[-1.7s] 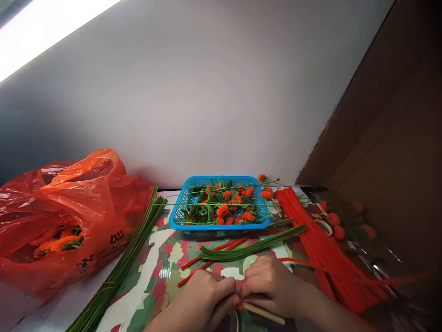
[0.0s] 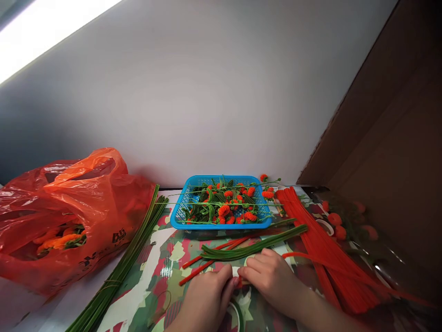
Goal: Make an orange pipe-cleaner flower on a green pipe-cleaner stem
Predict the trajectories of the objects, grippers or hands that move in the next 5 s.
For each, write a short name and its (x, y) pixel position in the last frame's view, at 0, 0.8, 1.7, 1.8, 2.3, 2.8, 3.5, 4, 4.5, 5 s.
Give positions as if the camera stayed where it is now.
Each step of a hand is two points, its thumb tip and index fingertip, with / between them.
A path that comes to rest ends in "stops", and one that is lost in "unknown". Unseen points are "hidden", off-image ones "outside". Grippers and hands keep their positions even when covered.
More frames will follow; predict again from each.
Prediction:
wooden stick: hidden hidden (233, 275) (233, 275) (234, 273) (235, 273) (235, 274) (235, 275) (233, 274) (240, 267)
orange pipe cleaner: (300, 255) (297, 260) (298, 274) (298, 274) (298, 278) (299, 277) (298, 281) (299, 285) (297, 291) (234, 272)
left hand: (230, 277)/(229, 292) (228, 270)/(226, 286) (228, 271)/(226, 287) (229, 270)/(226, 287) (228, 269)/(224, 286) (229, 270)/(225, 286) (228, 270)/(225, 287) (229, 270)/(226, 287) (230, 273)/(228, 287) (228, 264)/(223, 281)
right hand: (243, 273)/(245, 278) (246, 274)/(242, 281) (250, 274)/(244, 279) (249, 276)/(243, 280) (249, 271)/(240, 272) (248, 277)/(239, 273) (246, 276)/(236, 274) (245, 278)/(237, 278) (242, 286)/(231, 280) (244, 273)/(245, 278)

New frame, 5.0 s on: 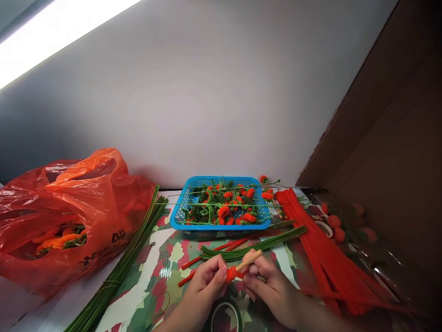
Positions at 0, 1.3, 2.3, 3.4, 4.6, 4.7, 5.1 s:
wooden stick: (239, 268) (234, 274) (235, 276) (244, 265) (245, 272) (247, 278) (249, 284)
orange pipe cleaner: (233, 273) (238, 274) (238, 276) (237, 271) (239, 277) (240, 282) (241, 287)
left hand: (227, 265)/(222, 282) (227, 269)/(223, 286) (228, 270)/(224, 287) (230, 268)/(223, 287) (230, 271)/(225, 289) (230, 274)/(226, 292) (231, 277)/(223, 298)
right hand: (244, 274)/(244, 280) (247, 275)/(240, 272) (247, 274)/(245, 282) (242, 290)/(243, 297) (244, 306)/(246, 311) (246, 312)/(255, 319) (249, 306)/(265, 318)

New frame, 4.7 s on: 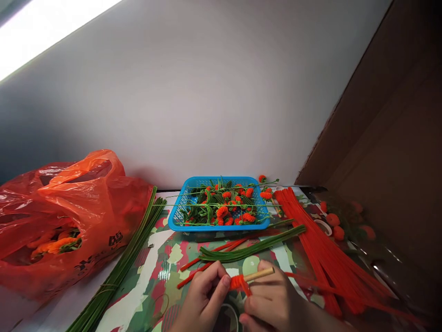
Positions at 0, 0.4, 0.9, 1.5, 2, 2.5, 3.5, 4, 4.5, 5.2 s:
wooden stick: (247, 279) (248, 285) (254, 293) (253, 292) (257, 304) (257, 310) (242, 297) (240, 292) (238, 286) (237, 286)
orange pipe cleaner: (239, 283) (240, 288) (244, 293) (243, 292) (248, 300) (247, 302) (245, 294) (244, 288) (242, 283) (241, 282)
left hand: (229, 275)/(225, 293) (230, 278)/(222, 299) (234, 286)/(225, 304) (233, 283)/(224, 302) (236, 295)/(227, 309) (237, 298)/(227, 311) (234, 293)/(227, 304) (233, 288)/(226, 299) (230, 282)/(225, 295) (229, 280)/(224, 295)
right hand: (245, 313)/(254, 320) (248, 307)/(264, 319) (242, 315)/(258, 320) (245, 319)/(260, 318) (245, 301)/(261, 302) (249, 304)/(273, 311) (247, 309)/(262, 311) (245, 299)/(257, 307) (243, 289)/(250, 297) (243, 287)/(253, 297)

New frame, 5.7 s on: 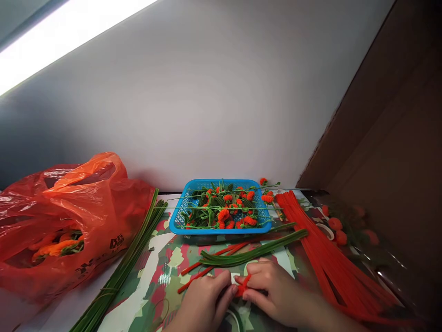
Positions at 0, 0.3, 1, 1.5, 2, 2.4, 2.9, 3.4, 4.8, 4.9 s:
wooden stick: (238, 290) (238, 293) (237, 292) (237, 289) (237, 289) (237, 289) (237, 288) (236, 283) (240, 261) (236, 259)
orange pipe cleaner: (242, 287) (241, 289) (241, 287) (240, 285) (240, 285) (240, 285) (241, 285) (241, 280) (236, 265) (233, 263)
left hand: (230, 285)/(226, 301) (231, 288)/(225, 304) (229, 284)/(225, 301) (229, 284)/(224, 300) (229, 283)/(225, 300) (229, 285)/(224, 300) (229, 284)/(224, 300) (228, 278)/(223, 296) (226, 264)/(218, 285) (224, 260)/(217, 282)
right hand: (244, 293)/(253, 303) (243, 296)/(252, 307) (242, 295)/(252, 305) (242, 291)/(249, 301) (242, 291)/(251, 302) (242, 291)/(250, 301) (242, 291)/(251, 301) (245, 280)/(255, 291) (256, 273)/(248, 276) (251, 272)/(248, 273)

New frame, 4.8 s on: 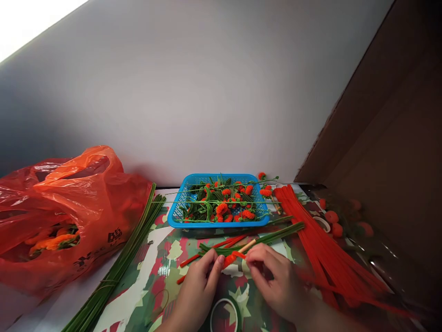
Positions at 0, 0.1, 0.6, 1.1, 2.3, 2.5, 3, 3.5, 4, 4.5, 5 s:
wooden stick: (238, 254) (234, 251) (245, 272) (235, 276) (237, 283) (236, 281) (238, 282) (238, 283) (235, 277) stops
orange pipe cleaner: (233, 257) (231, 255) (236, 275) (240, 276) (243, 282) (243, 281) (251, 280) (250, 283) (244, 278) (242, 276) (248, 275)
left hand: (224, 256)/(217, 276) (222, 253)/(216, 273) (230, 265)/(219, 285) (228, 269)/(219, 286) (226, 275)/(221, 287) (226, 275)/(223, 287) (233, 281)/(222, 294) (232, 282)/(221, 295) (230, 276)/(219, 289) (228, 271)/(222, 282) (229, 274)/(218, 287)
right hand: (253, 265)/(245, 267) (248, 264)/(246, 264) (243, 284)/(246, 286) (249, 267)/(254, 277) (251, 271)/(251, 279) (248, 270)/(250, 278) (261, 268)/(255, 275) (257, 282)/(251, 276) (250, 282)/(246, 275) (239, 279)/(246, 280) (249, 269)/(247, 281)

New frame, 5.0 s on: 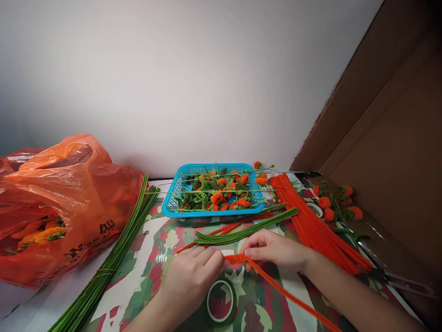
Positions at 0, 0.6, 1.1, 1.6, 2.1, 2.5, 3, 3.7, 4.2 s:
wooden stick: (231, 259) (231, 262) (232, 262) (231, 254) (232, 255) (231, 256) (230, 263) (226, 247) (224, 244)
orange pipe cleaner: (242, 259) (240, 262) (238, 263) (237, 253) (237, 254) (234, 255) (233, 263) (228, 246) (226, 244)
left hand: (224, 259)/(214, 271) (225, 259)/(215, 272) (226, 260)/(215, 271) (220, 254)/(209, 269) (220, 249)/(205, 267) (223, 246)/(207, 266) (219, 255)/(206, 271) (219, 241)/(207, 261) (217, 239)/(206, 259)
right hand: (243, 253)/(241, 264) (242, 262)/(243, 266) (241, 264)/(247, 270) (239, 264)/(243, 261) (246, 257)/(244, 263) (248, 258)/(247, 270) (241, 255)/(243, 258) (248, 250)/(236, 246) (247, 251)/(234, 246)

